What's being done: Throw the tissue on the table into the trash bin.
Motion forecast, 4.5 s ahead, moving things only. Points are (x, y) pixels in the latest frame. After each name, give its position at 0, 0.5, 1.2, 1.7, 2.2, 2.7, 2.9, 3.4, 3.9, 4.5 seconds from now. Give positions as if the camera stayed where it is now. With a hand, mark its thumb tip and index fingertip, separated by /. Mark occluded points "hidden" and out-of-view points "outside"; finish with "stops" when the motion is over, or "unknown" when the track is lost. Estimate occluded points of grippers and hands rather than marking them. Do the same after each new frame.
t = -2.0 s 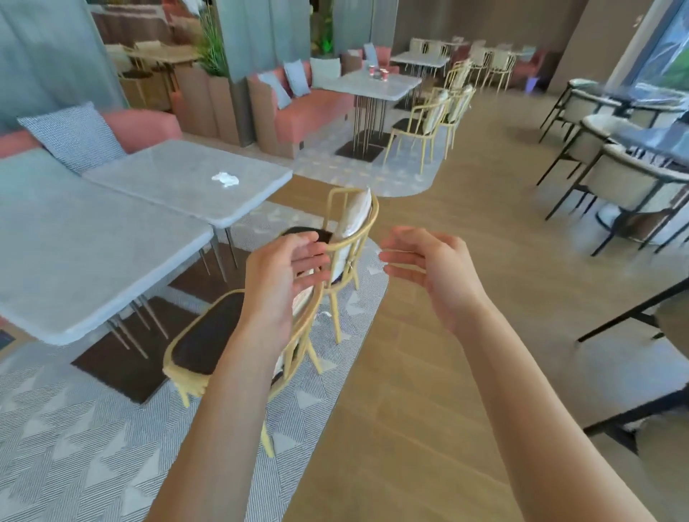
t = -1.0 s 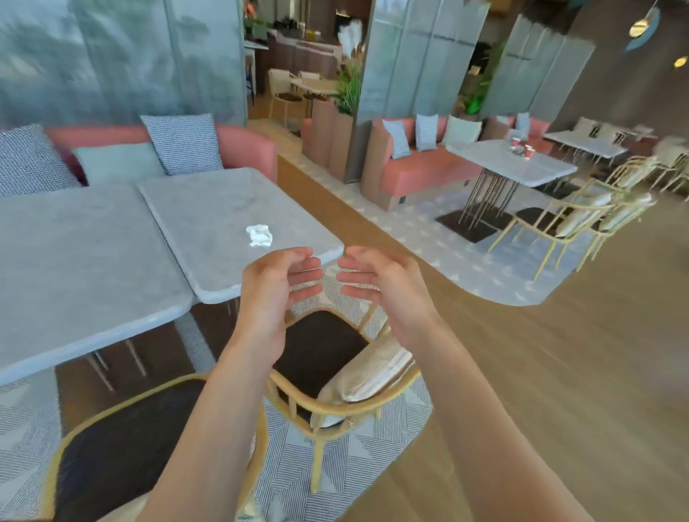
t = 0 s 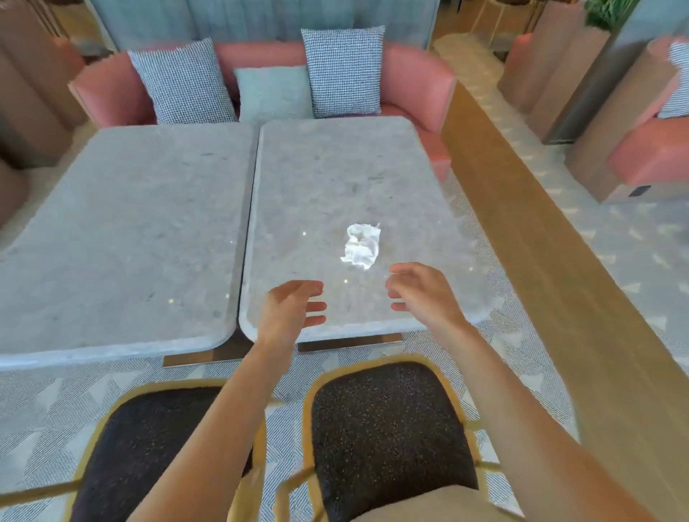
large crumpled white tissue: (362, 245) (362, 245) (347, 281) (282, 282) (95, 398) hidden hidden hidden hidden hidden
left hand: (314, 286)/(322, 287) (356, 278)/(354, 261) (345, 292)/(340, 283) (271, 271)/(273, 266) (52, 437)/(53, 417) unknown
right hand: (389, 282)/(388, 270) (371, 276)/(372, 249) (341, 291)/(346, 302) (271, 272)/(258, 270) (49, 422)/(29, 423) unknown

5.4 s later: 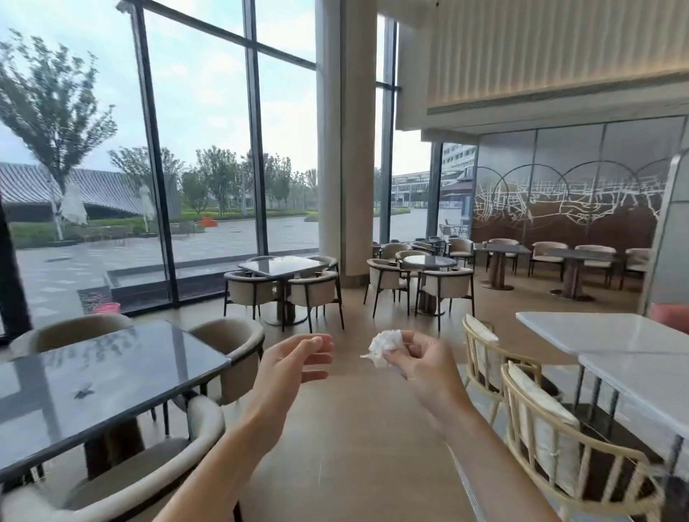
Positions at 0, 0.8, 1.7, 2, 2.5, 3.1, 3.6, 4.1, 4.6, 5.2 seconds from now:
large crumpled white tissue: (382, 347) (322, 265) (256, 249) (233, 257) (235, 246) (239, 233) (213, 229) (180, 228) (143, 229) (118, 235)
left hand: (313, 343)/(332, 343) (294, 254)/(302, 254) (241, 256)/(244, 256) (218, 260)/(220, 260) (223, 251)/(225, 251) (228, 236)/(230, 237) (209, 229)/(209, 230) (177, 230)/(178, 229) (141, 232)/(142, 231) (113, 237)/(114, 237)
right hand: (384, 351)/(382, 341) (321, 263)/(319, 260) (249, 251)/(248, 255) (223, 264)/(223, 263) (230, 252)/(228, 251) (236, 237)/(235, 236) (212, 231)/(211, 230) (178, 232)/(177, 231) (141, 233)/(140, 233) (118, 238)/(118, 236)

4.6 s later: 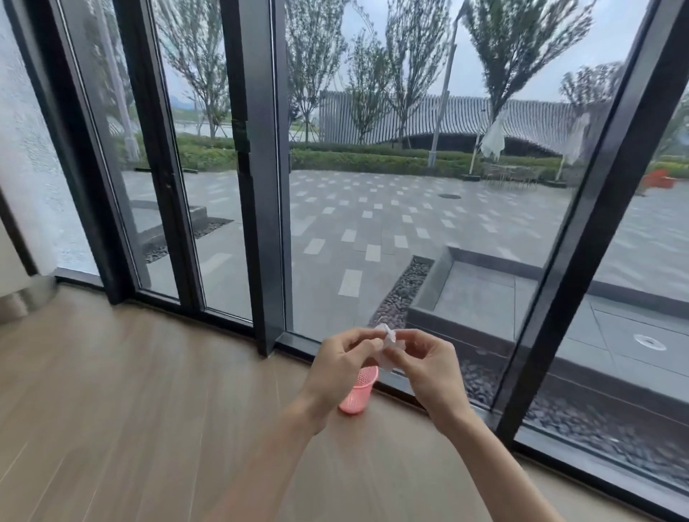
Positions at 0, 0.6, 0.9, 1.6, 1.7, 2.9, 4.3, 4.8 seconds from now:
large crumpled white tissue: (385, 342) (381, 250) (383, 257) (362, 355) (360, 363) (354, 263) hidden hidden
left hand: (377, 343)/(390, 335) (364, 252)/(370, 251) (368, 257)/(373, 255) (359, 345)/(362, 342) (356, 353)/(359, 349) (338, 239)/(343, 237) (297, 213)/(299, 208) outside
right hand: (380, 346)/(384, 336) (383, 257)/(384, 251) (387, 260)/(386, 257) (362, 348)/(361, 347) (359, 356)/(359, 355) (347, 242)/(345, 239) (329, 195)/(318, 191) (126, 279)/(89, 278)

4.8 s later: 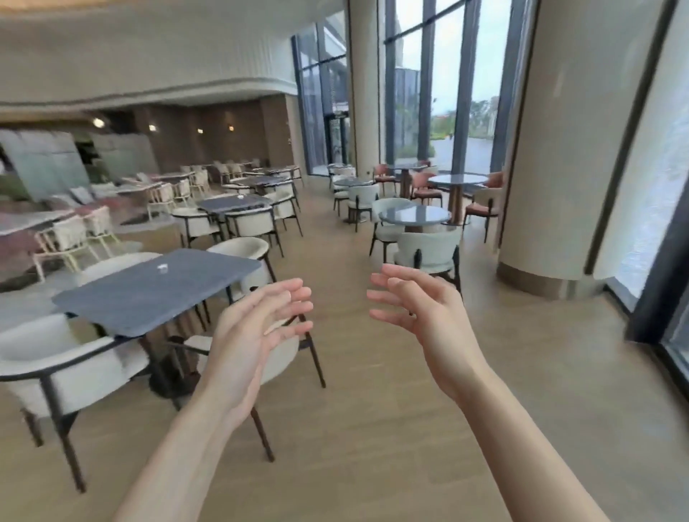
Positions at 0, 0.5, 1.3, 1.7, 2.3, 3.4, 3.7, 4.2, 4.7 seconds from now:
left hand: (283, 296)/(300, 287) (97, 256)/(112, 249) outside outside outside outside outside outside (43, 192)/(47, 192)
right hand: (395, 284)/(382, 272) (199, 236)/(192, 233) (4, 191)/(4, 189) outside outside outside outside outside (52, 196)/(56, 195)

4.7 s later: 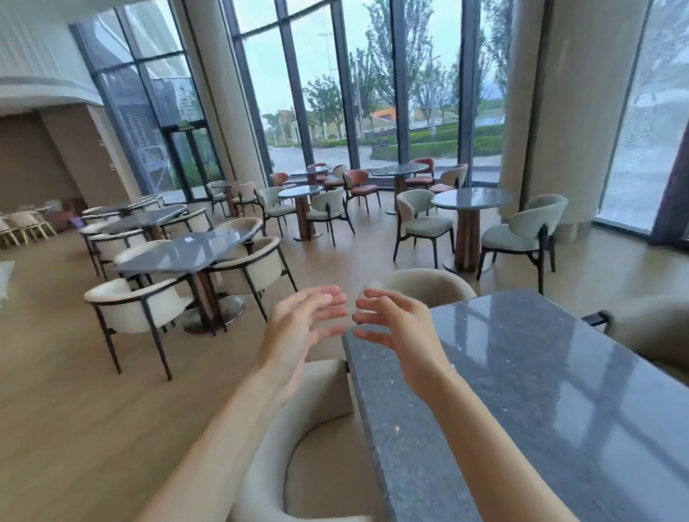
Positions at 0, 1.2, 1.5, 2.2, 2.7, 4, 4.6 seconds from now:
small crumpled white tissue: hidden (441, 369) (437, 371) (618, 444) hidden hidden hidden
left hand: (325, 303)/(339, 298) (431, 367)/(438, 366) (433, 374)/(441, 372) (602, 438)/(605, 434) unknown
right hand: (375, 303)/(364, 295) (432, 374)/(441, 364) (433, 378)/(432, 377) (605, 443)/(606, 445) unknown

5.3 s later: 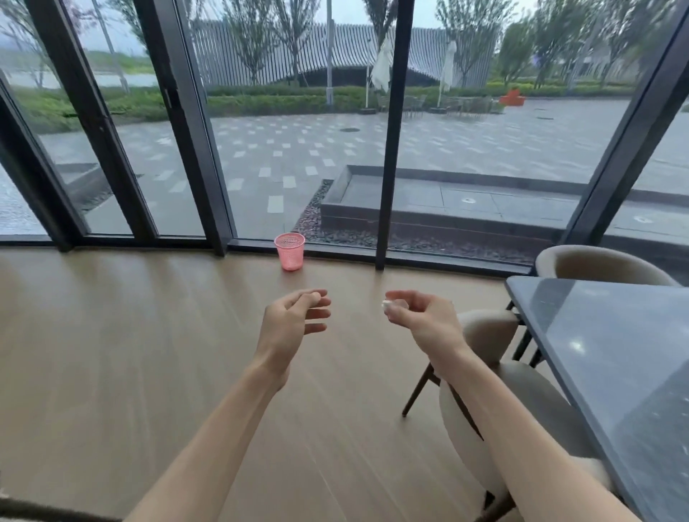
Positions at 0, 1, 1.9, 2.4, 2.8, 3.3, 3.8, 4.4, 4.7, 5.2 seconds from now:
small crumpled white tissue: (386, 307) (332, 181) (306, 149) (291, 150) (288, 168) (286, 201) (292, 224) hidden hidden hidden
left hand: (312, 297)/(327, 296) (304, 176)/(310, 176) (292, 147)/(294, 146) (284, 152)/(285, 151) (280, 166)/(282, 166) (284, 199)/(285, 198) (290, 223)/(291, 221) (278, 193)/(277, 193) (267, 162)/(267, 161) (250, 121)/(249, 120)
right hand: (386, 305)/(386, 297) (328, 183)/(327, 180) (305, 149)/(305, 149) (291, 150)/(291, 151) (288, 168)/(288, 169) (288, 204)/(288, 205) (292, 226)/(292, 228) (282, 197)/(281, 199) (271, 163)/(268, 165) (256, 116)/(252, 118)

